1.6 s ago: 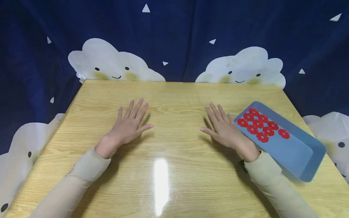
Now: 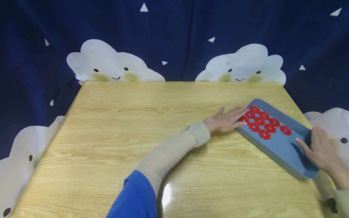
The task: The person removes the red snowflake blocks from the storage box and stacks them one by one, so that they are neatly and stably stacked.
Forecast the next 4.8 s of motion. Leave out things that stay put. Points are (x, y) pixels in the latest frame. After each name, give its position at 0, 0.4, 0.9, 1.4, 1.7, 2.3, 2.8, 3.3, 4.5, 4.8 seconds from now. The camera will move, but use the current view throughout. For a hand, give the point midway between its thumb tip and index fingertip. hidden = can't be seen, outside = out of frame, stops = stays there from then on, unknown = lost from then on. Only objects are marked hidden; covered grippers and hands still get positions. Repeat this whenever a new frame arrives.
blue plastic storage tray: (279, 138) (274, 135) (252, 128) (228, 123) (215, 122) (195, 124) (191, 126) stops
red snowflake block: (286, 130) (281, 128) (255, 119) (230, 113) (216, 112) (195, 113) (191, 114) stops
red snowflake block: (264, 134) (260, 133) (239, 129) (217, 126) (205, 127) (186, 131) (183, 133) stops
red snowflake block: (270, 128) (265, 127) (243, 122) (218, 118) (206, 118) (186, 122) (182, 124) stops
red snowflake block: (274, 122) (269, 120) (245, 114) (219, 110) (206, 110) (185, 113) (181, 115) stops
red snowflake block: (254, 127) (250, 126) (228, 124) (206, 123) (194, 125) (175, 131) (172, 134) stops
left hand: (249, 117) (244, 117) (221, 116) (198, 120) (185, 123) (165, 133) (162, 136) unknown
right hand: (308, 132) (301, 130) (275, 119) (246, 111) (232, 109) (209, 108) (205, 109) (202, 112) (194, 114) (194, 115)

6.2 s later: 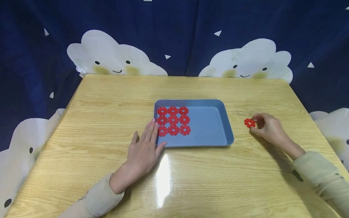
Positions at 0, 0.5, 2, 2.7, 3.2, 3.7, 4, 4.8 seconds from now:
red snowflake block: (185, 130) (185, 130) (185, 130) (190, 125) (218, 118) (247, 119) (250, 121) (250, 123)
right hand: (253, 123) (241, 116) (187, 130) (194, 125) (223, 118) (251, 119) (255, 122) (254, 123)

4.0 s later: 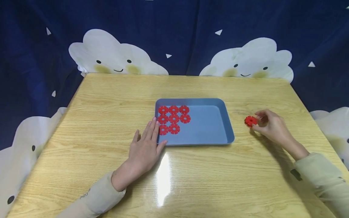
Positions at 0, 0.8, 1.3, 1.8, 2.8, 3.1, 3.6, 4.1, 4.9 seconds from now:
red snowflake block: (185, 119) (185, 119) (185, 119) (185, 119) (185, 119) (185, 119) (185, 119) (189, 119) (222, 113)
right hand: (255, 121) (255, 122) (254, 122) (239, 115) (190, 118) (189, 118) (189, 118) (192, 117) (228, 113)

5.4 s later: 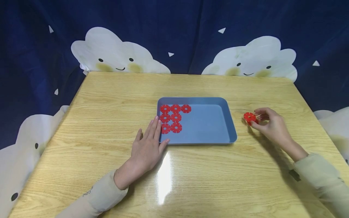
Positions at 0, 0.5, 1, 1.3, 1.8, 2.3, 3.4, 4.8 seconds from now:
red snowflake block: (186, 108) (186, 108) (186, 108) (186, 108) (186, 108) (186, 108) (186, 109) (196, 108)
right hand: (254, 118) (258, 121) (257, 121) (258, 121) (248, 114) (216, 105) (189, 109) (200, 108)

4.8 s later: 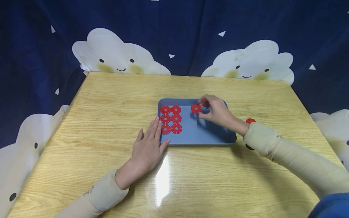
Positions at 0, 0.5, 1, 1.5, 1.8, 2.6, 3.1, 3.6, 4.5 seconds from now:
red snowflake block: (196, 109) (218, 113) (240, 115) (251, 121) (252, 122) stops
right hand: (200, 108) (223, 114) (245, 116) (255, 121) (256, 123) (256, 123) (254, 119) (223, 114) (181, 128)

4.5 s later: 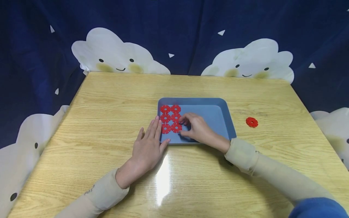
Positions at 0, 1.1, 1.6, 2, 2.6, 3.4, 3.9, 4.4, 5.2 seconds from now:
red snowflake block: (177, 128) (177, 128) (182, 124) (195, 119) (218, 116) (251, 117) (252, 121) stops
right hand: (181, 127) (179, 128) (186, 123) (199, 119) (223, 116) (255, 118) (256, 121) (256, 121) (250, 117)

